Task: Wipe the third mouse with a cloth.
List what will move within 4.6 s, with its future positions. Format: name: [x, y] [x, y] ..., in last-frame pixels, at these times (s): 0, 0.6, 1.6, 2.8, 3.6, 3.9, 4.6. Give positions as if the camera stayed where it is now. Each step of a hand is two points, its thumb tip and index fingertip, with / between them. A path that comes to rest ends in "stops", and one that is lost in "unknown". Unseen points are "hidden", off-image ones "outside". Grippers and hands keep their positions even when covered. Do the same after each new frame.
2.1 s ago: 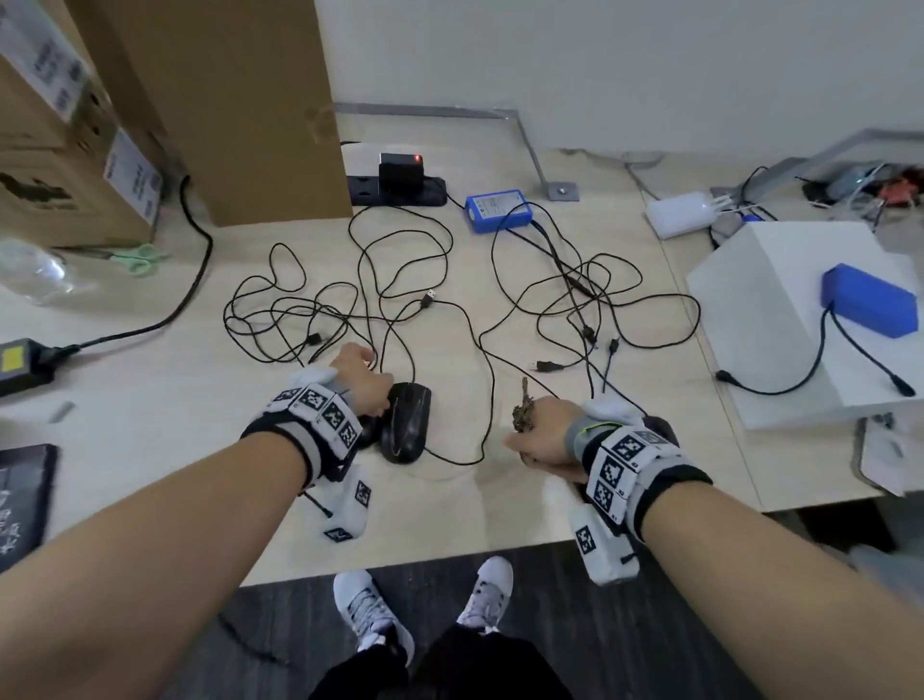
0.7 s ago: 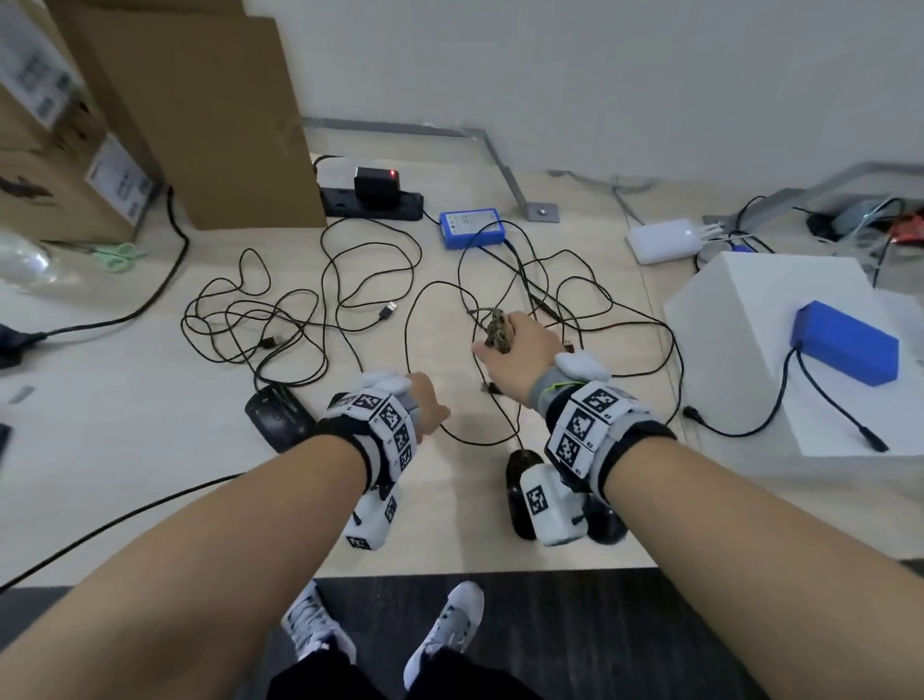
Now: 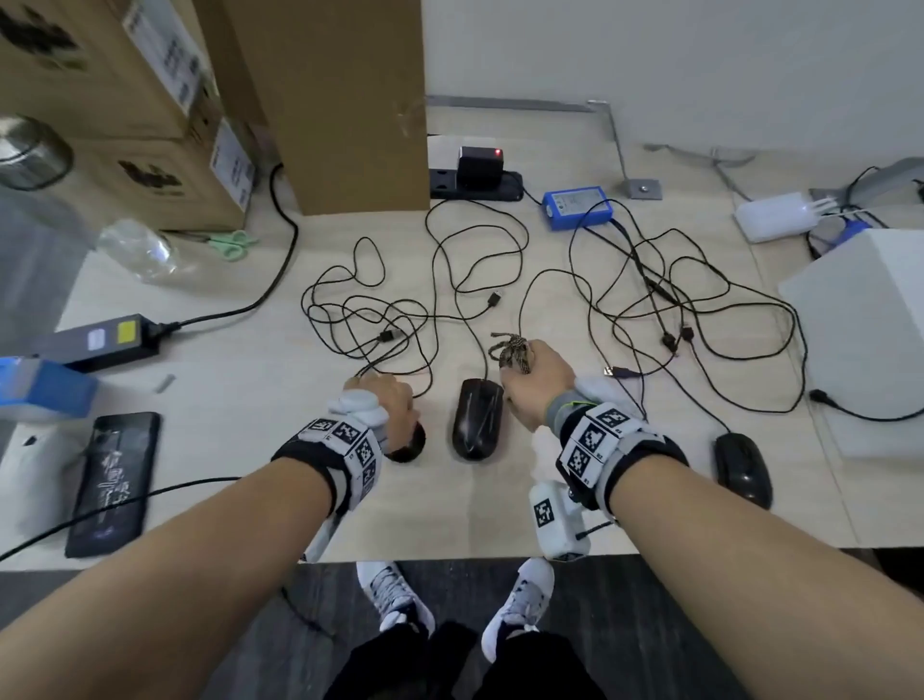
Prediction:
brown cloth: [511, 354] [518, 372] [478, 109] [572, 8] outside outside [469, 25]
black wired mouse: [476, 419] [479, 408] [461, 163] [478, 72] [470, 64] [475, 91] [439, 100]
black wired mouse: [403, 437] [342, 450] stops
left hand: [411, 410]/[404, 405] [481, 424]/[452, 404] [407, 89]/[476, 112] outside/[475, 12] [505, 114]/[494, 75] [494, 140]/[497, 74] [483, 130]/[488, 127]
right hand: [507, 368]/[512, 364] [515, 391]/[523, 366] [477, 169]/[464, 100] [565, 28]/[556, 42] [511, 10]/outside [550, 38]/[545, 43] [460, 55]/[461, 28]

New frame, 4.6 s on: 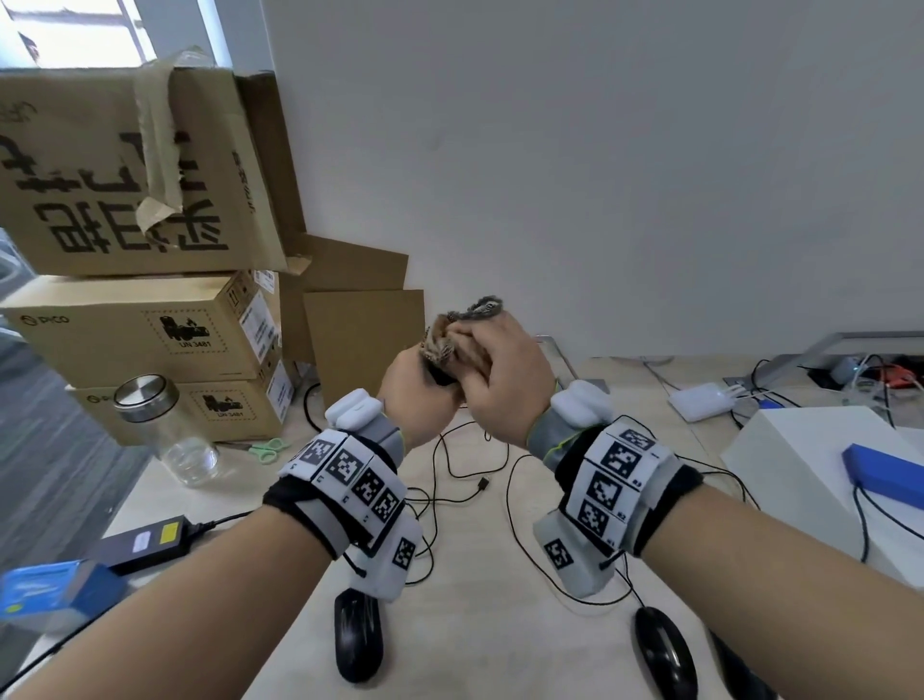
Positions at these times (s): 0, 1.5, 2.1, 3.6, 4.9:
brown cloth: [455, 341] [519, 309] [495, 341] [459, 349] [460, 350]
black wired mouse: [440, 369] [488, 364] [459, 355] [447, 371] [457, 363]
left hand: [466, 383]/[468, 381] [472, 349]/[473, 339] [436, 337]/[450, 337] [433, 333]/[471, 357] [458, 328]/[488, 335]
right hand: [451, 354]/[451, 340] [519, 309]/[519, 316] [493, 350]/[492, 322] [467, 370]/[453, 340] [448, 369]/[451, 331]

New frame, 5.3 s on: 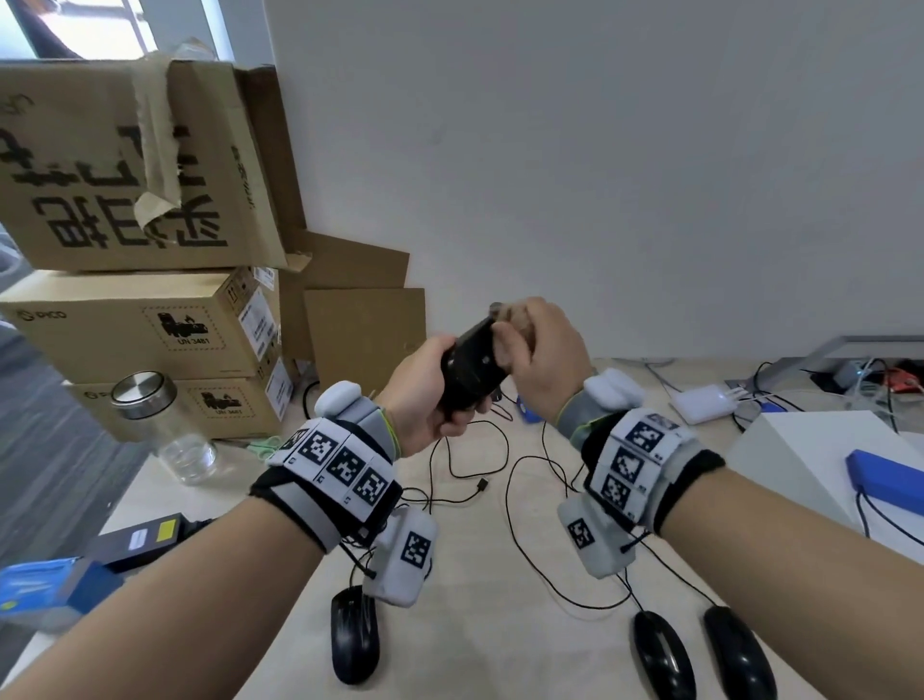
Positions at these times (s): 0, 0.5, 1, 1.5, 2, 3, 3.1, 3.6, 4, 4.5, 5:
brown cloth: [502, 315] [466, 337] [481, 332] [511, 322] [505, 321] [470, 343] [461, 346] [487, 329] [484, 332] [523, 338] [511, 362]
black wired mouse: [471, 367] [457, 379] [464, 375] [471, 373] [468, 375] [455, 400] [454, 402] [470, 382] [454, 367] [450, 351] [470, 376]
left hand: [453, 341]/[484, 374] [447, 342]/[472, 368] [455, 343]/[480, 367] [451, 340]/[484, 380] [447, 332]/[480, 373] [402, 322]/[486, 358] [406, 323]/[485, 357] [455, 328]/[478, 356] [470, 386]/[445, 351] [462, 357]/[433, 320] [460, 366]/[453, 372]
right hand: [500, 321]/[506, 329] [454, 348]/[462, 346] [463, 332]/[475, 330] [494, 323]/[507, 329] [491, 323]/[495, 317] [443, 404]/[426, 377] [457, 376]/[441, 358] [494, 340]/[482, 339] [489, 336]/[482, 338] [539, 331]/[533, 345] [514, 338]/[505, 350]

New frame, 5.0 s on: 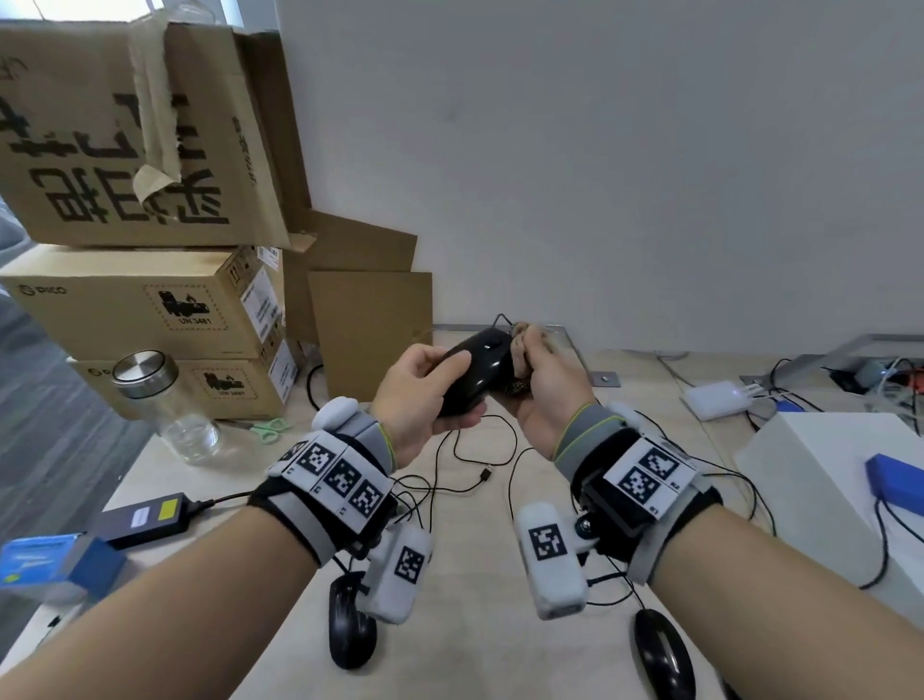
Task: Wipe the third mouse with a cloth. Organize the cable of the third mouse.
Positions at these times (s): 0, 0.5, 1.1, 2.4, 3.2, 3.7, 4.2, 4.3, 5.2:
brown cloth: [520, 355] [538, 378] hidden [548, 404] [536, 408] [544, 367] [543, 357] [536, 363] [567, 338]
black wired mouse: [475, 371] [494, 394] [503, 412] [479, 614] [447, 618] stops
left hand: [467, 357]/[458, 364] [491, 390]/[485, 371] [507, 410]/[495, 391] [478, 615]/[480, 596] [538, 465]/[529, 454] [508, 486]/[498, 491] [526, 423]/[517, 413] [535, 392]/[520, 404] [452, 525]/[438, 525]
right hand: [524, 329]/[514, 342] [533, 360]/[540, 352] [532, 363]/[541, 366] [551, 368]/[557, 375] [531, 381]/[531, 386] [544, 344]/[551, 354] [540, 326]/[550, 335] [535, 329]/[541, 340] [569, 302]/[572, 310]

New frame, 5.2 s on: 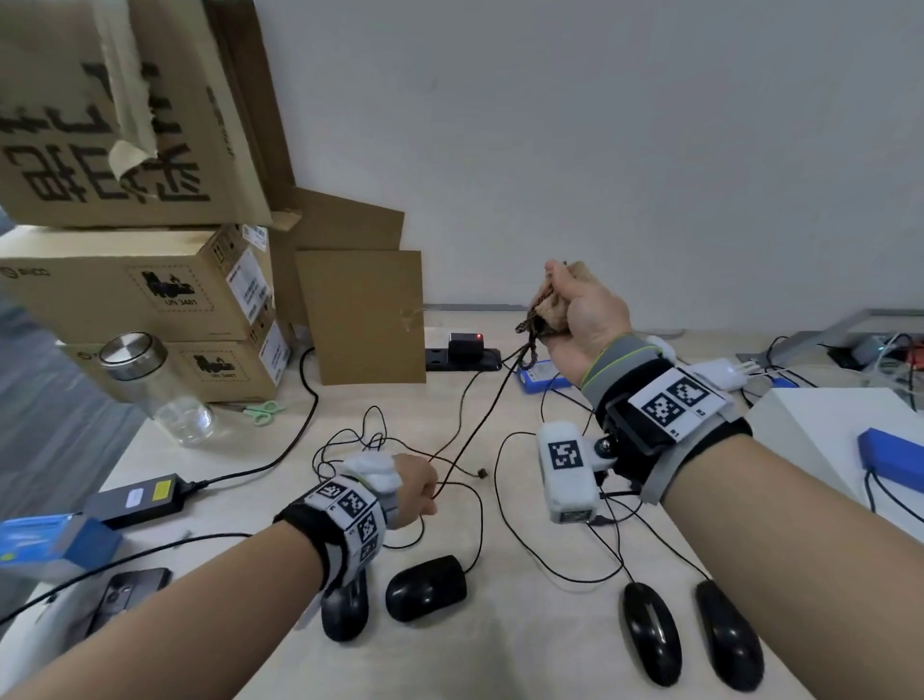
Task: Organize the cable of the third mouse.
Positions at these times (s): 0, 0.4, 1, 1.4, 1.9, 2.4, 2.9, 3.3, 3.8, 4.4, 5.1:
brown cloth: [550, 309] [514, 347] [516, 341] [513, 355] [492, 358] [509, 347] [501, 347] [525, 336] [525, 276] [510, 336] [533, 322]
left hand: [438, 499]/[425, 499] [498, 362]/[496, 378] [506, 354]/[500, 382] [458, 322]/[477, 338] [452, 332]/[461, 341] [482, 338]/[495, 358] [494, 342]/[500, 377] [479, 387]/[493, 412] [418, 544]/[411, 538] [506, 371]/[502, 398] [517, 430]/[517, 426]
right hand: [552, 272]/[554, 280] [514, 315]/[516, 311] [531, 307]/[501, 320] [543, 317]/[494, 334] [510, 358]/[485, 350] [534, 331]/[491, 335] [503, 322]/[497, 347] [533, 301]/[530, 341] [541, 227]/[545, 251] [526, 296]/[532, 317] [546, 284]/[553, 304]

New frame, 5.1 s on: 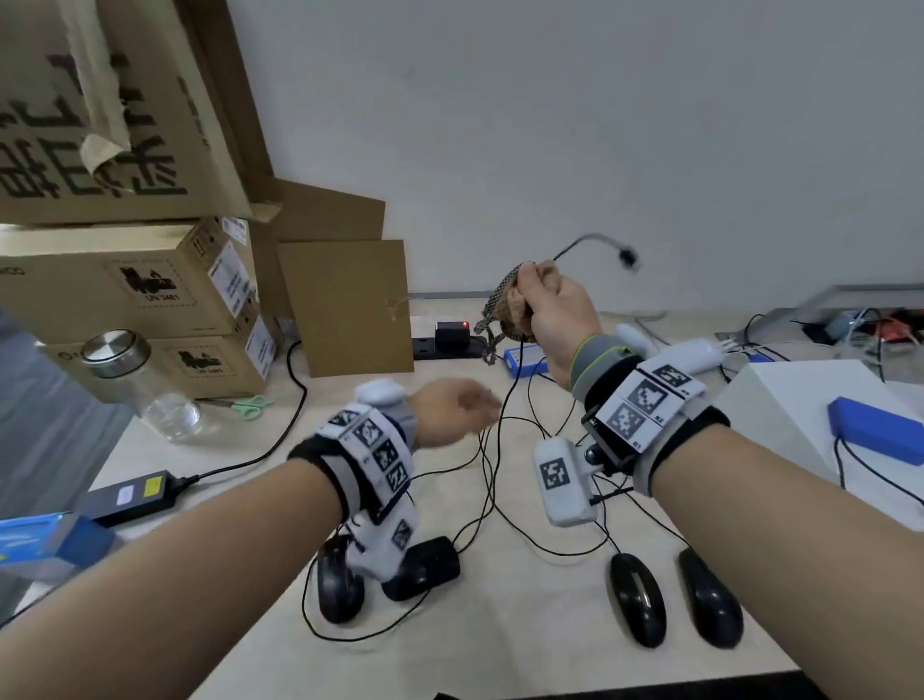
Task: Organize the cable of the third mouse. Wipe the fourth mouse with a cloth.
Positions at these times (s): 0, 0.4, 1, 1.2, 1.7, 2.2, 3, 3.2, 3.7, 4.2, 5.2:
brown cloth: [513, 305] [509, 310] [504, 312] [494, 322] [513, 323] [509, 322] [540, 303] [546, 305] [480, 331] [497, 450] [553, 519]
black wired mouse: [423, 569] [423, 569] [423, 569] [423, 569] [423, 569] [423, 569] [423, 569] [423, 569] [423, 569] [425, 549] [541, 600]
left hand: [501, 411]/[501, 407] [509, 335]/[509, 353] [518, 391]/[508, 402] [471, 310]/[490, 346] [502, 342]/[516, 354] [457, 316]/[468, 309] [504, 340]/[499, 359] [450, 325]/[465, 340] [464, 353]/[461, 378] [445, 593]/[422, 539] [505, 455]/[498, 466]
right hand: [525, 267]/[531, 286] [517, 283]/[511, 308] [518, 274]/[521, 299] [499, 290]/[499, 327] [541, 283]/[521, 309] [533, 306]/[510, 311] [537, 292]/[539, 307] [562, 284]/[556, 300] [477, 314]/[479, 325] [473, 450]/[498, 458] [529, 504]/[533, 505]

